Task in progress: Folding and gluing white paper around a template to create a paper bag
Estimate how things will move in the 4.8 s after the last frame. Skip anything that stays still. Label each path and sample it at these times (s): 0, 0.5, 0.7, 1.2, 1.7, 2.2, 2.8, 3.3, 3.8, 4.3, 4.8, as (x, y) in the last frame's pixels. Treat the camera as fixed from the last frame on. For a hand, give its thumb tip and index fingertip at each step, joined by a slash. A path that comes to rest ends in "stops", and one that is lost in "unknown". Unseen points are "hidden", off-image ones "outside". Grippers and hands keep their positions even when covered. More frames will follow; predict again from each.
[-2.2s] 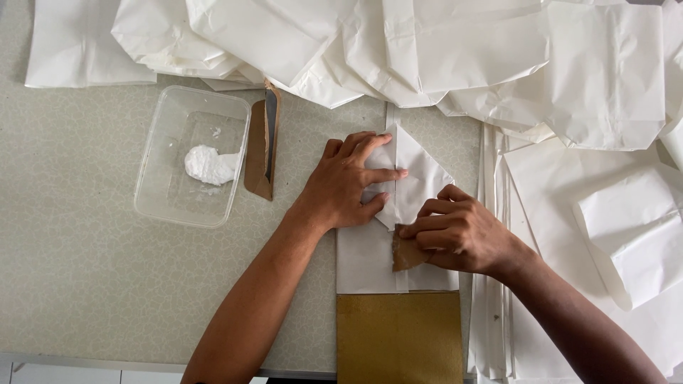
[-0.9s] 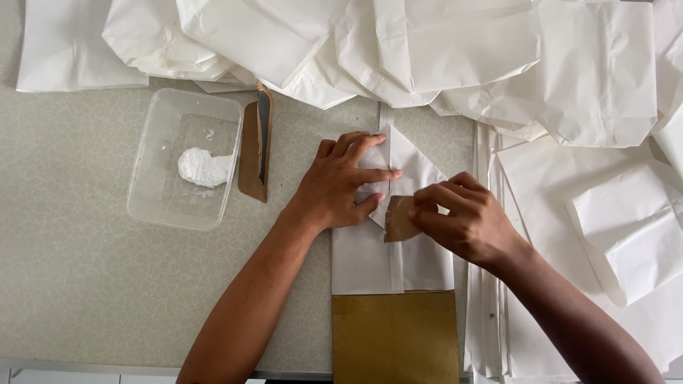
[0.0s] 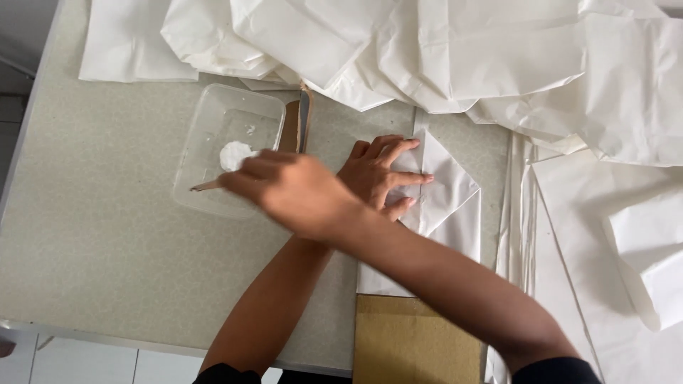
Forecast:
brown cardboard glue spreader: (206, 187) (217, 206) stops
white paper bag: (419, 222) (419, 224) (422, 226) (423, 224) (421, 224) (421, 228) (420, 226) (422, 230) (422, 233) (423, 239) (425, 240)
left hand: (409, 204)/(422, 185) (404, 189)/(418, 175) (405, 208)/(411, 190) (412, 208)/(411, 178) (411, 209)/(409, 179) (412, 211)/(411, 166) (395, 164)/(415, 150) (403, 162)/(418, 156) (398, 177)/(409, 184) (393, 200)/(413, 194) (407, 205)/(419, 200)
right hand: (239, 187)/(223, 182) (304, 206)/(300, 205) (384, 164)/(387, 163) (447, 145)/(452, 138) (446, 163)/(448, 147) (444, 162)/(443, 153) (433, 160)/(438, 156) (447, 161)/(443, 161) (446, 186)/(436, 181) (447, 232)/(432, 192) (441, 220)/(429, 196)

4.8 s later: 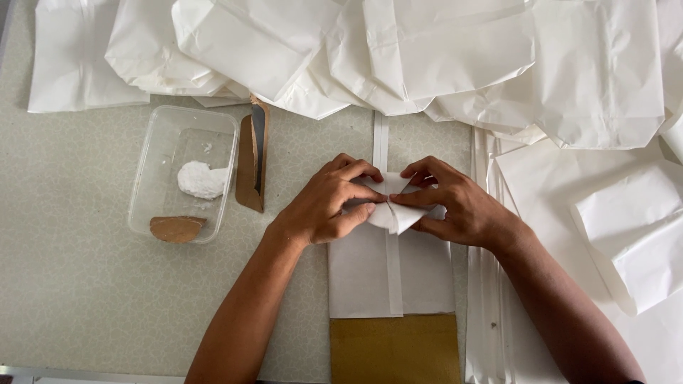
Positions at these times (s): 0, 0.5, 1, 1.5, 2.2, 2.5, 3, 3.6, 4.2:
left hand: (368, 212)/(382, 205) (373, 221)/(381, 208) (374, 221)/(381, 208) (370, 219)/(379, 208) (369, 213)/(377, 207) (374, 213)/(374, 206) (377, 208)/(372, 207) (384, 200)/(379, 198) (378, 207)/(381, 201)
right hand: (406, 224)/(393, 200) (409, 230)/(394, 221) (404, 242)/(404, 224) (407, 219)/(411, 220) (404, 211)/(412, 214) (399, 207)/(414, 214) (399, 203)/(405, 205) (396, 205)/(397, 197) (387, 213)/(387, 197)

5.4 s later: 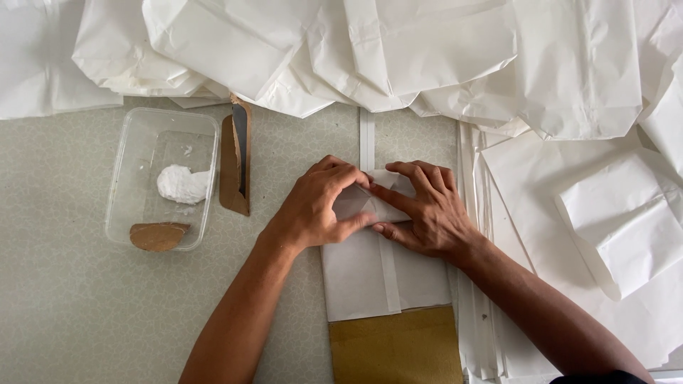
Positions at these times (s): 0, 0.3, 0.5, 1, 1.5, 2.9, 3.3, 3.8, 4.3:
white paper bag: (385, 245) (385, 244) (384, 244) (384, 244) (385, 245) (389, 248) (392, 251) stops
left hand: (372, 219)/(367, 191) (368, 234)/(363, 207) (374, 210)/(366, 203) (365, 177)/(358, 179) (366, 186)/(356, 174) (365, 172)/(360, 191) (375, 188)/(363, 200) (379, 200)/(369, 209) (375, 177)/(350, 199)
right hand: (372, 225)/(371, 188) (379, 228)/(378, 198) (381, 210)/(378, 200) (382, 175)/(377, 170) (386, 178)/(375, 141) (376, 135)/(396, 83) (371, 134)/(378, 92) (366, 142)/(368, 134) (368, 135)/(367, 138)

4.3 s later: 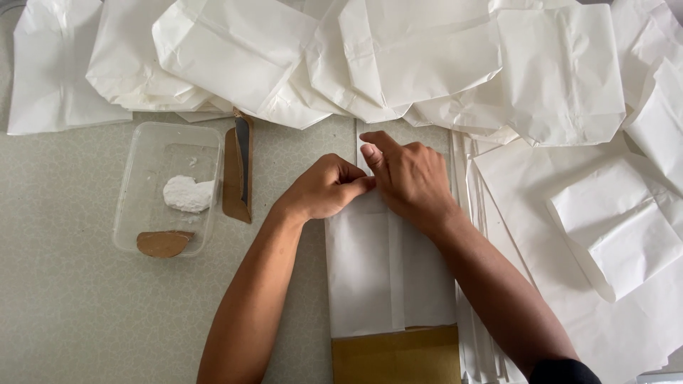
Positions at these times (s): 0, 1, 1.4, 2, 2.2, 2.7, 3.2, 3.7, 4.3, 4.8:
left hand: (371, 184)/(347, 206) (373, 196)/(372, 212) (377, 198)/(374, 213) (372, 197)/(370, 207) (368, 193)/(370, 202) (355, 184)/(361, 193) (340, 209)/(342, 209) (356, 207)/(356, 210) (361, 192)/(357, 206) (367, 205)/(371, 192)
right hand: (364, 144)/(364, 147) (381, 145)/(373, 137) (368, 150)/(372, 143) (368, 159)/(364, 149) (373, 150)/(373, 137) (380, 137)/(380, 144) (381, 143)/(387, 165) (364, 155)/(371, 159) (367, 150)/(370, 153) (383, 137)/(386, 144)

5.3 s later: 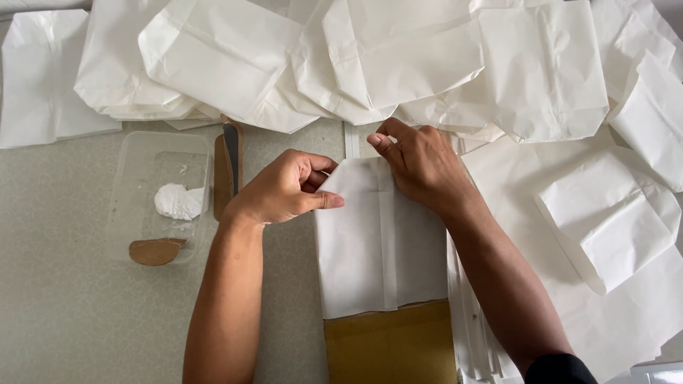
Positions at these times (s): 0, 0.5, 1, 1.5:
white paper bag: (381, 238) (372, 237) (361, 251) (358, 253)
gold cardboard template: (388, 347) (379, 348) (370, 355) (369, 357)
left hand: (337, 202)/(343, 187) (347, 169)/(350, 166) (348, 179)/(352, 193) (349, 181)/(347, 193)
right hand: (377, 133)/(381, 145) (380, 152)/(373, 149) (359, 168)/(364, 173) (383, 132)/(392, 163)

